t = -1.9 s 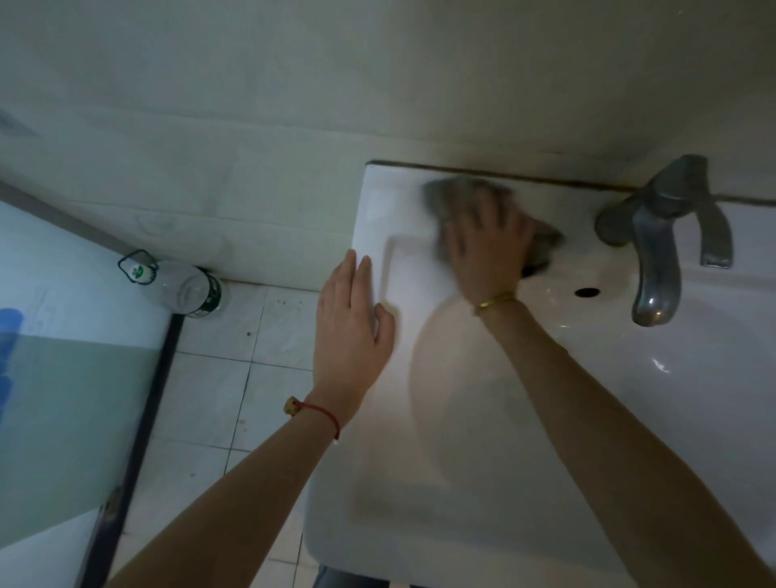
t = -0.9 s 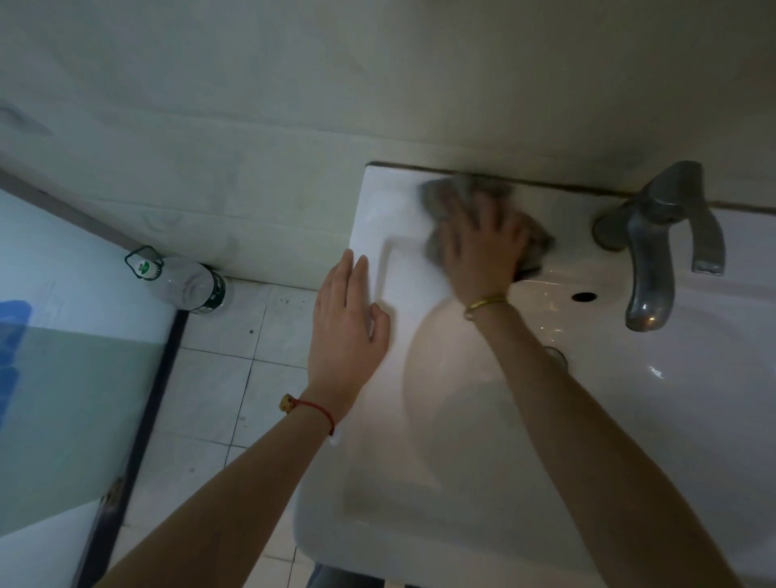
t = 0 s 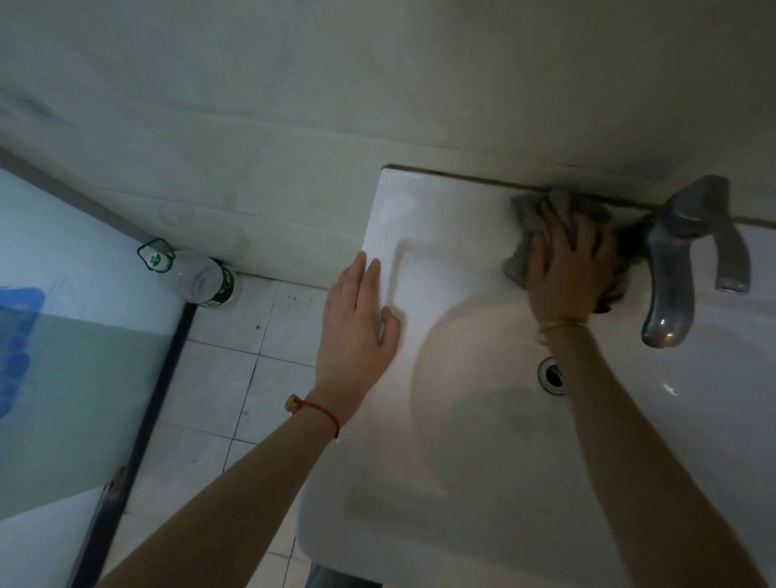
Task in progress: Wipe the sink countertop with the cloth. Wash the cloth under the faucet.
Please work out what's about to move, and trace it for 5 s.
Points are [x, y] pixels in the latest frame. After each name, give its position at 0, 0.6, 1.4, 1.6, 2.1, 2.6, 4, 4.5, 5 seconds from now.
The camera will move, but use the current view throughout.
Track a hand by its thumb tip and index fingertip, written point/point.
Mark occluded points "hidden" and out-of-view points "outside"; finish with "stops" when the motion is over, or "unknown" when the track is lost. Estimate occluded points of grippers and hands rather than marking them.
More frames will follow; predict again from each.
gray cloth: [570, 245] [471, 233] [390, 454] [461, 547] outside outside outside [662, 539] [641, 384]
left hand: [383, 309]/[371, 264] [383, 308]/[372, 265] [357, 435]/[355, 382] [383, 502]/[397, 452] [473, 559]/[469, 527] [483, 554]/[477, 538] [483, 559]/[478, 536] [523, 470]/[519, 447] [730, 300]/[703, 309]
right hand: [548, 229]/[561, 216] [436, 240]/[442, 221] [386, 467]/[381, 434] [411, 549]/[415, 513] [543, 583]/[549, 552] outside/[572, 566] outside/[730, 580] [649, 523]/[640, 524] [630, 377]/[629, 361]

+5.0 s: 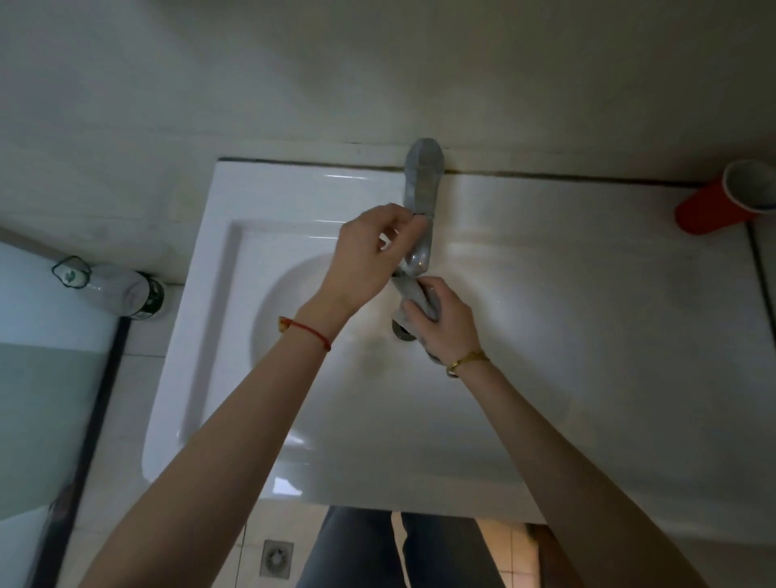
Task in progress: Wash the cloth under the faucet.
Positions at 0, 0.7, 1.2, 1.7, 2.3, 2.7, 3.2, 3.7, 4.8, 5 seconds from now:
gray cloth: [420, 306] [404, 295] [399, 300] [420, 304] [416, 303] [412, 302] [413, 306] [412, 300] stops
left hand: [417, 222]/[415, 233] [414, 190]/[421, 209] [400, 274]/[410, 288] [412, 276]/[414, 276] [413, 273]/[410, 284] [397, 275]/[403, 295] [404, 281]/[404, 280] [399, 270]/[403, 272] [403, 274]/[411, 286] [401, 277]/[407, 299]
right hand: [407, 301]/[412, 290] [394, 280]/[407, 274] [394, 298]/[396, 278] [439, 291]/[431, 293] [416, 281]/[416, 287] [414, 286]/[418, 302] [414, 285]/[429, 273] [415, 277]/[417, 273] [403, 279]/[412, 283] [413, 280]/[416, 298]

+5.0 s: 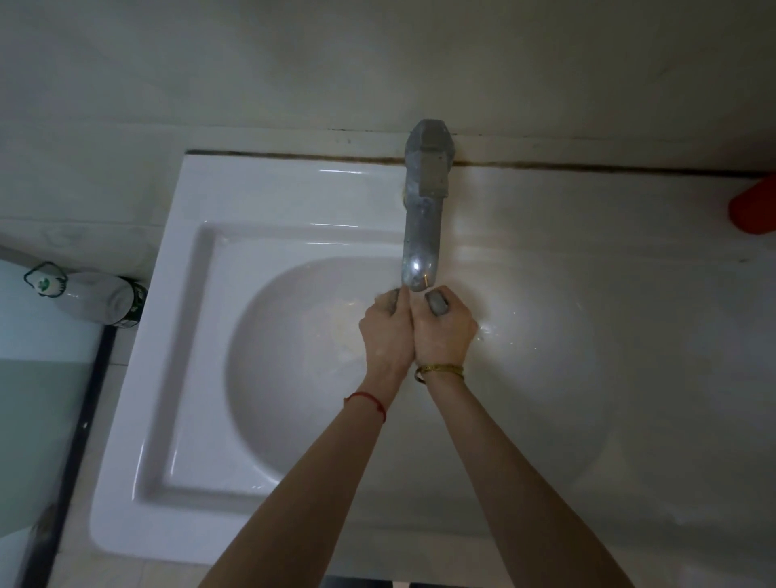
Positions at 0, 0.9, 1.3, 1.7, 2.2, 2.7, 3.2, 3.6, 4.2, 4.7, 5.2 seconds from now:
left hand: [403, 290]/[411, 316] [420, 282]/[412, 291] [398, 295]/[401, 319] [402, 287]/[413, 282] [403, 295]/[405, 313] [409, 289]/[402, 285] [404, 290]/[409, 314] [414, 293]/[406, 289] [411, 293]/[415, 316] [411, 288]/[411, 303] [404, 276]/[413, 301]
right hand: [417, 292]/[421, 314] [426, 287]/[421, 296] [417, 302]/[427, 315] [419, 288]/[425, 277] [419, 299]/[426, 317] [418, 294]/[429, 278] [420, 294]/[426, 312] [420, 289]/[425, 289] [419, 291]/[426, 316] [422, 291]/[419, 311] [419, 294]/[449, 258]

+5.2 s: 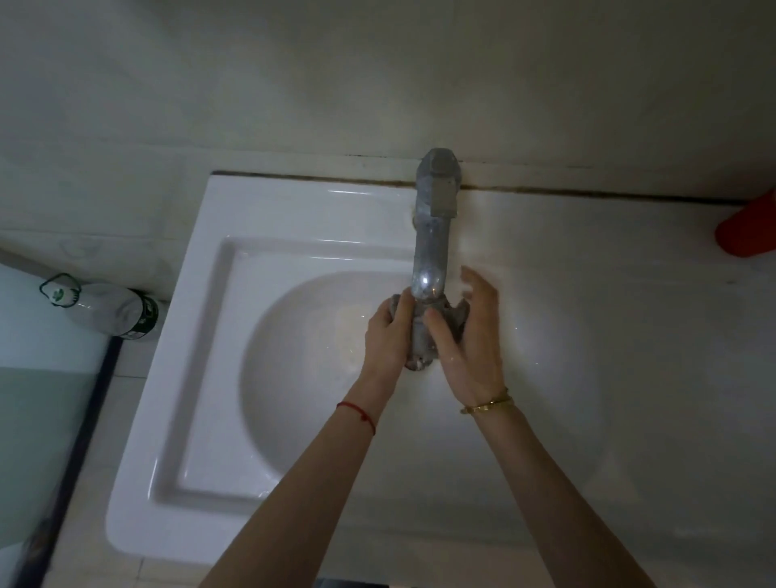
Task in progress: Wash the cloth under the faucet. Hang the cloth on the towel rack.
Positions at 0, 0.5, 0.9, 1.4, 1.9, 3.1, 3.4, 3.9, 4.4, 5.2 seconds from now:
gray cloth: [427, 326] [418, 344] [430, 355] [424, 343] [423, 354] [422, 389] [421, 390] [160, 494] outside outside
left hand: [412, 290]/[421, 314] [407, 303]/[415, 323] [426, 320]/[420, 337] [415, 318]/[410, 354] [409, 316]/[412, 341] [416, 351]/[420, 381] [412, 396]/[392, 376] [134, 545]/[102, 487] outside outside
right hand: [427, 306]/[456, 274] [446, 277]/[453, 234] [450, 311]/[426, 329] [426, 316]/[424, 351] [430, 314]/[429, 343] [425, 352]/[418, 377] [430, 399]/[439, 377] [204, 494]/[216, 454] outside outside

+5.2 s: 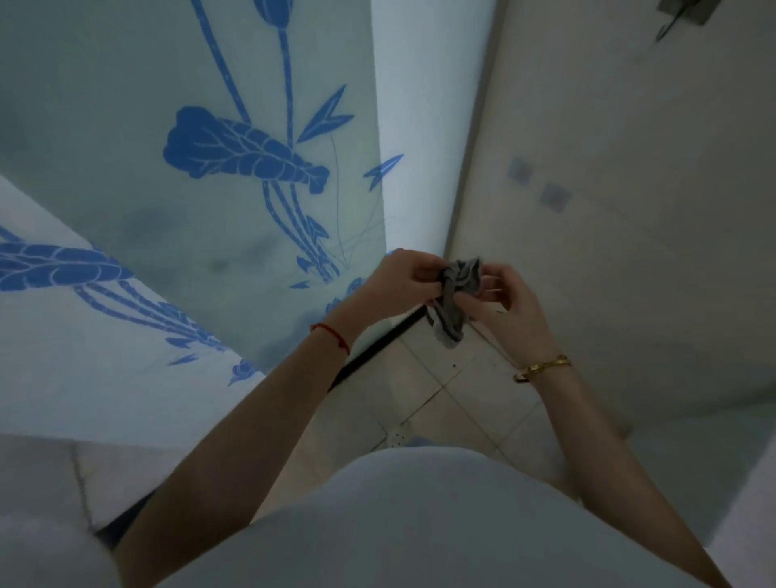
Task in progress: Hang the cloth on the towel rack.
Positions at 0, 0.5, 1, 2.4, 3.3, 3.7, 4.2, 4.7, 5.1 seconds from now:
gray cloth: [455, 297] [513, 222] [526, 184] [543, 179] [586, 117] [566, 130] [610, 122] [637, 98] outside
left hand: [441, 290]/[449, 275] [488, 192]/[496, 195] [485, 122]/[502, 114] [530, 65]/[533, 124] [621, 14]/outside [627, 24]/[669, 10] [615, 66]/outside [605, 2]/outside outside
right hand: [458, 297]/[469, 277] [545, 239]/[543, 220] [621, 230]/[602, 219] [694, 142]/[666, 139] [635, 95]/[641, 100] [653, 87]/[638, 84] [674, 58]/[679, 32] outside outside

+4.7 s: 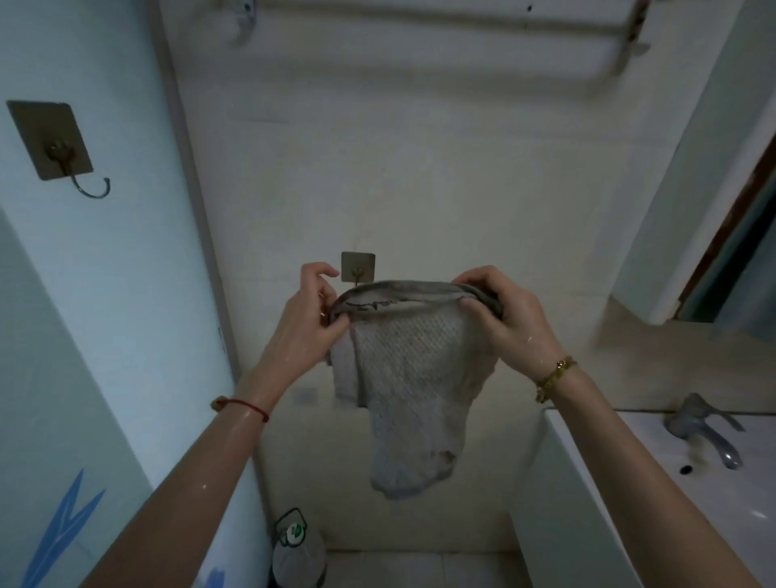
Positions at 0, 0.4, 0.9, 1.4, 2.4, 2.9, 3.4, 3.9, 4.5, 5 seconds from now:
gray cloth: [415, 370] [426, 253] [443, 142] outside outside outside outside outside [429, 23] [419, 48]
left hand: [344, 316]/[341, 280] [349, 185]/[345, 171] outside outside outside outside outside outside [289, 12]/outside [302, 85]/[295, 65]
right hand: [462, 299]/[458, 284] [524, 165]/[524, 158] outside outside outside outside outside outside [580, 0]/[570, 1] [520, 94]/[538, 85]

